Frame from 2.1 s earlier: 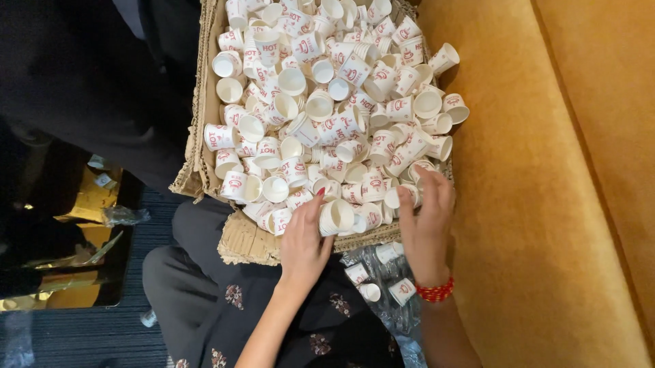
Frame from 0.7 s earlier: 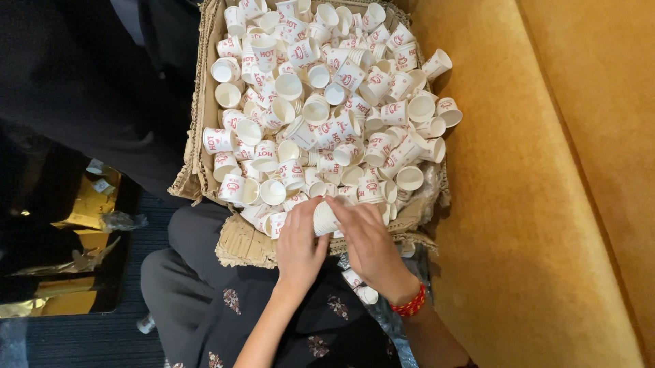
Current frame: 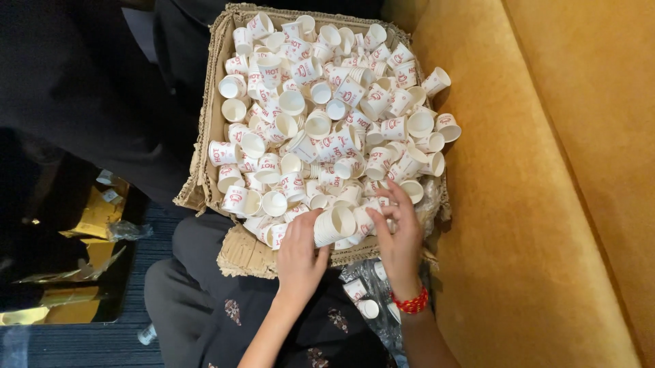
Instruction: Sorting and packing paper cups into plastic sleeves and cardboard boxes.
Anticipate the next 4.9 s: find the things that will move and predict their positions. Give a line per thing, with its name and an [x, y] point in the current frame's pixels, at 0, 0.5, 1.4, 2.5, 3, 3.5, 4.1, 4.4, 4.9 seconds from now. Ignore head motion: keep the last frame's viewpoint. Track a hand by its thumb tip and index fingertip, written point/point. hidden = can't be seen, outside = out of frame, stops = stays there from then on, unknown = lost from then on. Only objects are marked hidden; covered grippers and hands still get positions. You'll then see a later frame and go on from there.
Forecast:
tall stack of paper cups: [332, 225] [331, 229] [341, 228] [343, 227] [351, 228] [327, 244] [297, 229] [299, 235] [263, 239]
white paper cup with red print: [368, 217] [350, 221] hidden hidden hidden hidden hidden hidden hidden
white paper cup with red print: [379, 163] [379, 163] [379, 163] [391, 173] [380, 230] hidden hidden hidden hidden
white paper cup with red print: [355, 289] [355, 289] [355, 289] [355, 289] [355, 289] [355, 289] [355, 289] [362, 271] [381, 282]
white paper cup with red print: [368, 308] [368, 308] [368, 308] [368, 308] [368, 308] [368, 308] [368, 308] [377, 289] [394, 304]
left hand: [326, 242]/[318, 211] [328, 243]/[320, 212] [332, 243]/[324, 214] [330, 243]/[321, 212] [335, 242]/[325, 206] [223, 203]/[239, 198] [271, 189]/[298, 186] [275, 192]/[308, 187] [240, 196]/[276, 191]
right hand: [368, 215]/[385, 183] [355, 236]/[348, 219] [361, 205]/[355, 181] [372, 191]/[394, 154] [371, 242]/[374, 229] [385, 277]/[392, 235] [387, 277]/[384, 262] [369, 293]/[362, 250] [377, 304]/[354, 264]

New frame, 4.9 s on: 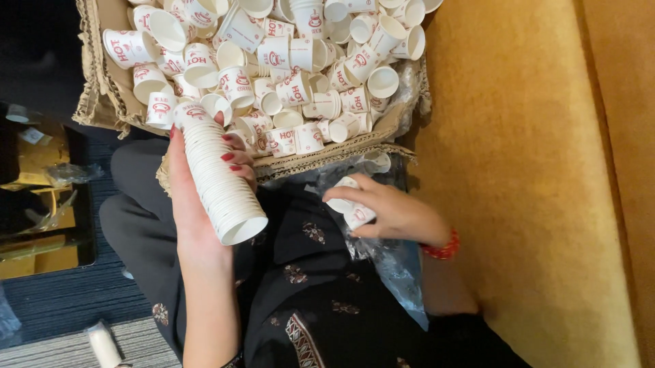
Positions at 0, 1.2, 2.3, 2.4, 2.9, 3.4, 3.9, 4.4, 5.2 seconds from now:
tall stack of paper cups: [218, 176] [237, 228] [229, 254] [235, 254] [313, 249] [292, 245] [301, 262] [310, 251] [307, 279]
clear printed plastic sleeve: hidden [303, 155] [260, 64] [251, 59] [218, 111] [235, 132] [253, 158] [299, 169] [267, 174]
left hand: [179, 128]/[223, 118] [200, 174]/[241, 157] [190, 202]/[236, 174] [198, 202]/[245, 175] [302, 199]/[336, 200] [268, 199]/[284, 193] [278, 241]/[242, 214] [304, 244]/[280, 217] [274, 235]/[235, 211]
right hand: [355, 231]/[327, 194] [349, 116]/[348, 97] [291, 42]/[290, 37] [313, 60]/[309, 57] [258, 148]/[254, 119] [279, 162]/[266, 152] [298, 207]/[282, 197] [324, 228]/[320, 227] [299, 221]/[299, 217]

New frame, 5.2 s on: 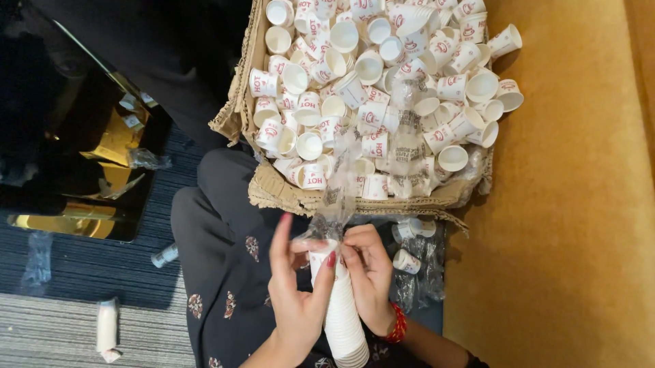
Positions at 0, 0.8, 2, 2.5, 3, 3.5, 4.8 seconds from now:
tall stack of paper cups: [341, 307] [336, 311] [327, 313] [324, 306] [320, 305] [271, 291] [244, 249]
clear printed plastic sleeve: [336, 199] [327, 211] [291, 243] [284, 228] [315, 286] [258, 279] [224, 247]
left hand: [326, 257]/[300, 224] [311, 258]/[307, 251] [322, 288]/[315, 280] [315, 290]/[308, 291] [320, 355]/[311, 353] [262, 286]/[259, 295] [228, 247]/[213, 217]
right hand: [346, 249]/[347, 245] [348, 261]/[351, 257] [343, 275]/[348, 274] [336, 280]/[340, 276] [356, 348]/[357, 339] [290, 272]/[298, 269] [241, 222]/[248, 207]

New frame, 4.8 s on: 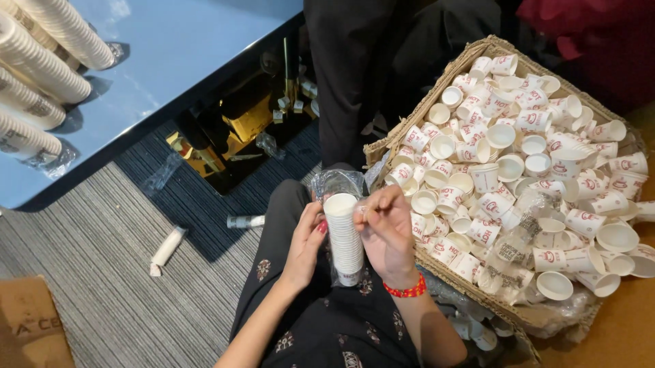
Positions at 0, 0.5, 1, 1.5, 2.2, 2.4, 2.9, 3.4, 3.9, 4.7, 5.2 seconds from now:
tall stack of paper cups: [345, 237] [333, 234] [315, 247] [306, 255] [237, 259] [203, 237] [7, 102] [15, 106] hidden hidden hidden
clear printed plastic sleeve: [343, 225] [334, 226] [317, 241] [305, 252] [237, 259] [203, 237] [7, 102] [15, 106] hidden hidden hidden
left hand: [329, 229]/[328, 201] [352, 263]/[328, 200] [329, 239]/[312, 217] [316, 265]/[303, 236] [285, 259]/[267, 234] [245, 226]/[231, 210] [80, 128]/[8, 140] [81, 128]/outside [452, 234]/[462, 192] [464, 255]/[482, 228] [448, 293]/[468, 290]
right hand: [375, 214]/[382, 206] [349, 247]/[347, 240] [393, 235]/[406, 241] [313, 269]/[302, 258] [288, 246]/[287, 230] [278, 256]/[276, 235] [285, 254]/[284, 235] [370, 242]/[367, 218] [545, 252]/[563, 228] [472, 336]/[478, 328] [423, 304]/[448, 300]

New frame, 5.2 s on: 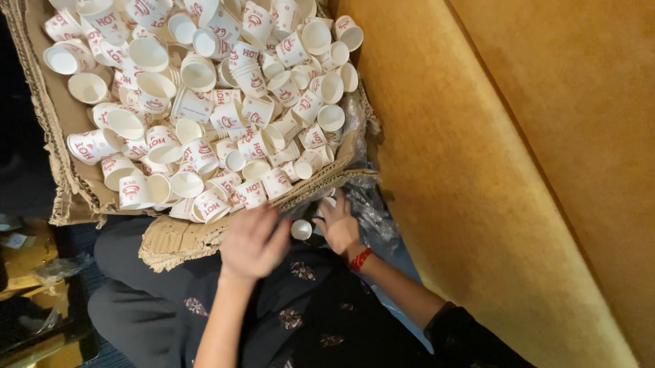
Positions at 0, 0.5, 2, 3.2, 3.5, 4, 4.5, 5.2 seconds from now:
clear printed plastic sleeve: [267, 139] [267, 139] [267, 139] [267, 139] [283, 136] [312, 131] [343, 125] [343, 128]
white paper cup with red print: [329, 244] [329, 244] [329, 244] [325, 256] [253, 210] hidden hidden hidden
white paper cup with red print: [301, 230] [305, 238] hidden [202, 242] [227, 240] [179, 281] [193, 215] [193, 221]
left hand: [288, 227]/[288, 213] [309, 251]/[310, 227] [299, 243]/[293, 227] [243, 231]/[221, 203] [242, 223]/[225, 210] [225, 249]/[199, 224] [229, 214]/[201, 196] [230, 215]/[200, 200]
right hand: [315, 222]/[323, 198] [318, 207]/[327, 205] [284, 142]/[311, 81] [332, 248]/[320, 235] [287, 175]/[278, 150] [264, 191]/[251, 155] [350, 96]/[341, 89] [314, 171]/[301, 154]

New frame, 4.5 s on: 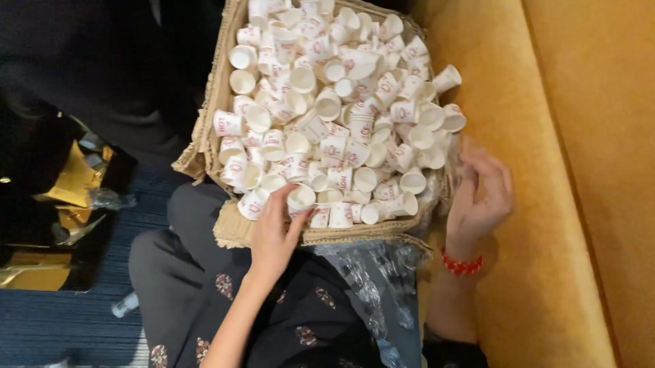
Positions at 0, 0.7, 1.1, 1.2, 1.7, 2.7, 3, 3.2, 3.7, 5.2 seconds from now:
white paper cup with red print: [300, 200] [302, 201] [305, 206] [306, 204] [305, 205] [305, 201] [306, 195] [316, 198] [322, 204] [331, 214]
white paper cup with red print: hidden hidden hidden hidden hidden hidden [393, 186] [349, 187] hidden hidden
left hand: [311, 212]/[296, 187] [308, 213]/[293, 190] [316, 217]/[299, 192] [317, 216]/[300, 190] [314, 217]/[298, 190] [317, 213]/[300, 186] [313, 213]/[298, 183] [323, 216]/[308, 175] [324, 218]/[318, 192] [330, 228]/[329, 193]
right hand: [468, 164]/[464, 154] [388, 209]/[383, 190] [389, 199]/[389, 191] [386, 197]/[390, 189] [384, 195]/[388, 189] [386, 187]/[393, 187] [396, 189]/[393, 172] [372, 200]/[363, 169] [351, 194]/[354, 169] [353, 206]/[350, 191]

